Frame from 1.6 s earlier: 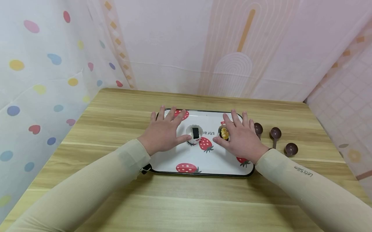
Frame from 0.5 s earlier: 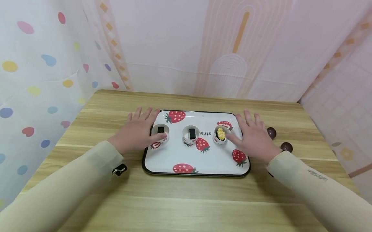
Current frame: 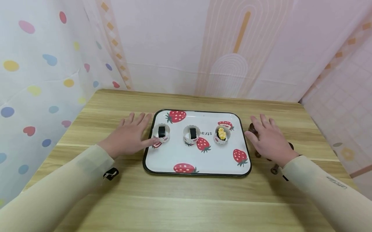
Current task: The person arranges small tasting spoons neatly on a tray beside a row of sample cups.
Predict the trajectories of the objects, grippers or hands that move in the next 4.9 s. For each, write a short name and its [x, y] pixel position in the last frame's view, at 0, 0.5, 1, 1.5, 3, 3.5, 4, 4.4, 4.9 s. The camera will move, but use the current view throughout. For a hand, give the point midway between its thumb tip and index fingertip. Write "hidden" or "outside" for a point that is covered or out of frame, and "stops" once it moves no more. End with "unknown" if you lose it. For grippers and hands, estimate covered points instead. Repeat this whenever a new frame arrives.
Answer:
brown plastic spoon: [276, 168] [276, 168] [276, 168] [276, 168] [286, 154] [285, 153] [284, 152] [281, 150] [279, 148]
left hand: [148, 126] [144, 134] [144, 139] [145, 141] unknown
right hand: [239, 124] [251, 129] [261, 134] [266, 149] [266, 164] [267, 167] stops

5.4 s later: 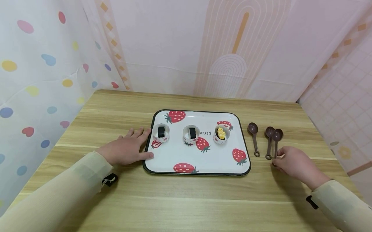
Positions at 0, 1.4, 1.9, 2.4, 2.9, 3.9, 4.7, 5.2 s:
brown plastic spoon: [277, 140] [243, 131] [235, 130] [223, 129] [209, 129] [185, 130] [178, 132] [177, 134]
right hand: [265, 159] [233, 151] [225, 148] [215, 148] [201, 149] [177, 151] [170, 153] [168, 155]

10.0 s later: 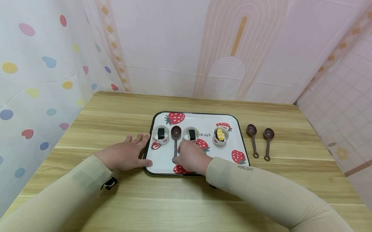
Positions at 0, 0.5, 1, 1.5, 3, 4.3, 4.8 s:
right hand: [168, 157] [168, 150] [176, 135] [180, 132] [201, 128] [227, 128] [239, 131]

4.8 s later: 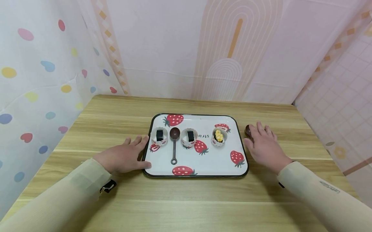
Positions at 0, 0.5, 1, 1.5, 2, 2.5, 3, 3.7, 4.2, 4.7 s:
right hand: [238, 132] [246, 136] [253, 139] [257, 144] [256, 148] [257, 148] [256, 151] [257, 151] [258, 152] [258, 155]

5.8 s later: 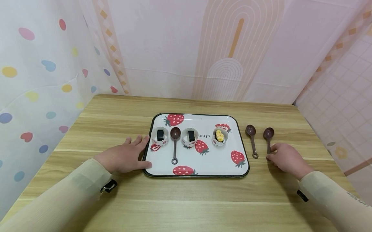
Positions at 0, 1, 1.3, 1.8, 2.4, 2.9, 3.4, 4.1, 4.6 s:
brown plastic spoon: [269, 139] [260, 130] [256, 130] [249, 128] [240, 127] [232, 128] [224, 128] [214, 131] [209, 133]
right hand: [259, 154] [249, 147] [246, 147] [239, 145] [231, 145] [224, 146] [217, 148] [208, 150] [203, 152]

